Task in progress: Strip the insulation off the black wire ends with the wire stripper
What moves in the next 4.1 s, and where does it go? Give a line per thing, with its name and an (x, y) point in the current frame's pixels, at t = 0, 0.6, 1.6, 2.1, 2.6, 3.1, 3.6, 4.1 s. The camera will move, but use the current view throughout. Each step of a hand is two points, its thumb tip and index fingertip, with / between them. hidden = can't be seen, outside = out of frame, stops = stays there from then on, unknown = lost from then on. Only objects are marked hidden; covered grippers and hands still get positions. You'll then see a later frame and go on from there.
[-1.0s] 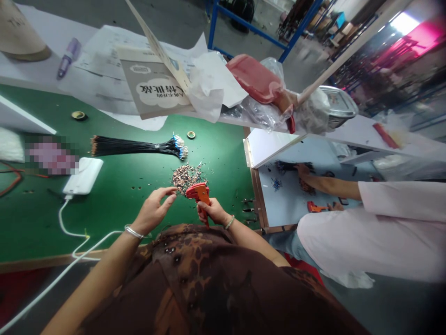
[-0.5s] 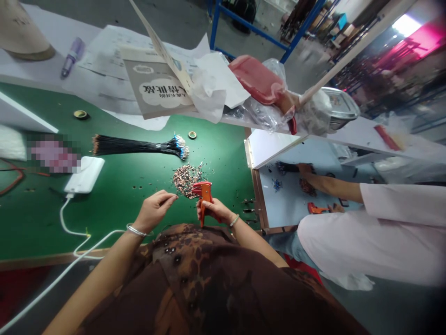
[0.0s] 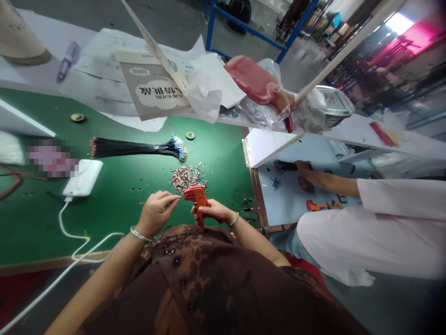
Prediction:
orange and red wire stripper: (199, 197) (200, 198) (205, 196) (199, 219) (199, 219) (199, 218) (202, 210) (197, 201)
thin black wire: (180, 196) (180, 198) (177, 198) (184, 203) (173, 212) (169, 211) (171, 205) (174, 202)
left hand: (179, 200)/(180, 200) (178, 202)/(180, 202) (176, 202)/(177, 203) (182, 208)/(183, 208) (173, 213)/(172, 217) (167, 213)/(169, 213) (170, 208)/(172, 207) (172, 209)/(174, 205)
right hand: (200, 209)/(193, 213) (199, 208)/(196, 215) (199, 208)/(199, 208) (191, 204)/(192, 209) (201, 191)/(206, 199) (207, 216)/(207, 203) (209, 219)/(205, 210) (202, 219)/(193, 216)

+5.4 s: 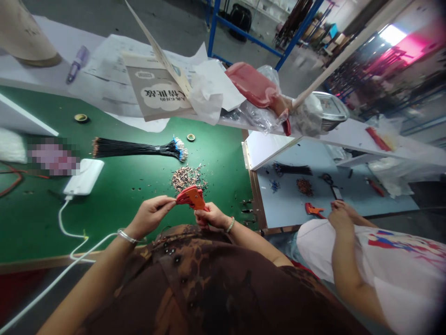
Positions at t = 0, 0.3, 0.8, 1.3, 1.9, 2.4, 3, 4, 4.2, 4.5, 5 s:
orange and red wire stripper: (196, 199) (196, 200) (196, 198) (195, 199) (195, 200) (195, 200) (199, 203) (197, 218) stops
thin black wire: (176, 200) (177, 200) (177, 197) (176, 199) (174, 200) (175, 200) (171, 200) (180, 215) (173, 219) (161, 222) (169, 215)
left hand: (176, 205)/(177, 206) (176, 203)/(177, 205) (175, 202)/(177, 202) (176, 205)/(177, 207) (175, 204)/(175, 208) (176, 203)/(175, 207) (169, 203)/(171, 203) (179, 219)/(181, 218) (168, 226)/(170, 226) (158, 229)/(159, 229) (169, 215)/(171, 216)
right hand: (196, 213)/(200, 217) (201, 213)/(192, 217) (204, 205)/(189, 214) (204, 207)/(190, 217) (200, 209)/(194, 218) (196, 210)/(197, 217) (200, 212)/(200, 209) (180, 211)/(186, 217) (203, 192)/(207, 201) (200, 189)/(199, 188) (206, 224)/(204, 211)

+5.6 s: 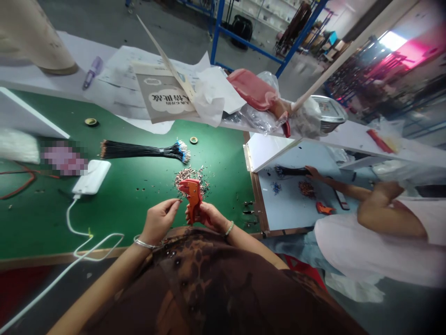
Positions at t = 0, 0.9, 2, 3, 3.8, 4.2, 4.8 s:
right hand: (201, 206)/(189, 207) (201, 207)/(190, 209) (198, 201)/(198, 204) (199, 216)/(191, 213) (198, 211)/(197, 216) (194, 209)/(195, 211) (203, 211)/(195, 213)

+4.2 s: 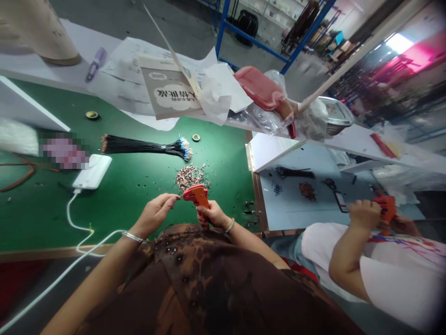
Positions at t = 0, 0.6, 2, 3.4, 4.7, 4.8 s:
right hand: (197, 208)/(197, 210) (205, 210)/(197, 212) (207, 205)/(198, 209) (204, 207)/(197, 211) stops

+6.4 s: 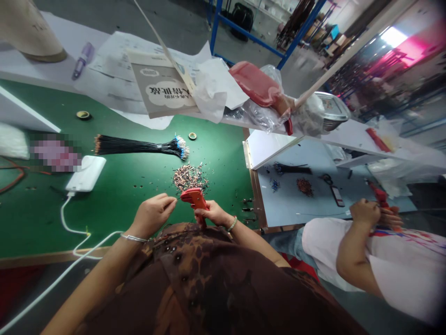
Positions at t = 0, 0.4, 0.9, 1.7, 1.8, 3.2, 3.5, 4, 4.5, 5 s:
orange and red wire stripper: (197, 199) (197, 201) (200, 197) (196, 201) (196, 201) (199, 201) (199, 198) (206, 193) (192, 211) (194, 212)
right hand: (195, 212)/(195, 213) (195, 213)/(195, 215) (205, 202)/(196, 209) (200, 210)/(192, 214) (201, 210)/(193, 215) (199, 214)/(198, 217) (198, 210)/(198, 213) (202, 204)/(199, 207) (197, 216)/(197, 208) (187, 200)/(188, 205)

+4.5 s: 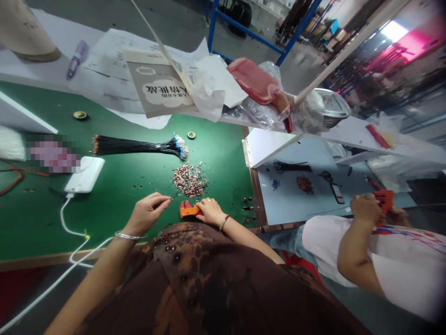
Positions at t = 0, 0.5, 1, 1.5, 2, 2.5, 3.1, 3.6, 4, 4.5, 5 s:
orange and red wire stripper: (193, 210) (195, 211) (195, 211) (195, 211) (194, 211) (197, 204) (203, 197) (202, 196) (203, 196) (202, 196) (201, 193)
thin black wire: (172, 198) (183, 204) (179, 209) (179, 212) (178, 211) (169, 208) (175, 201) (182, 195) (185, 197) (183, 198) (178, 198)
left hand: (172, 202)/(173, 203) (181, 208)/(182, 209) (179, 211)/(179, 214) (179, 213)/(179, 215) (180, 212)/(180, 215) (168, 208)/(168, 210) (175, 203)/(173, 203) (181, 201)/(181, 198) (182, 204)/(184, 201) (180, 202)/(182, 201) (177, 200)/(176, 204)
right hand: (197, 215)/(197, 207) (187, 200)/(188, 204) (204, 188)/(202, 198) (192, 199)/(193, 203) (200, 217)/(199, 208) (199, 213)/(197, 209) (208, 217)/(196, 205) (207, 216)/(195, 208) (206, 213)/(198, 213) (199, 210)/(199, 212) (198, 208)/(197, 210)

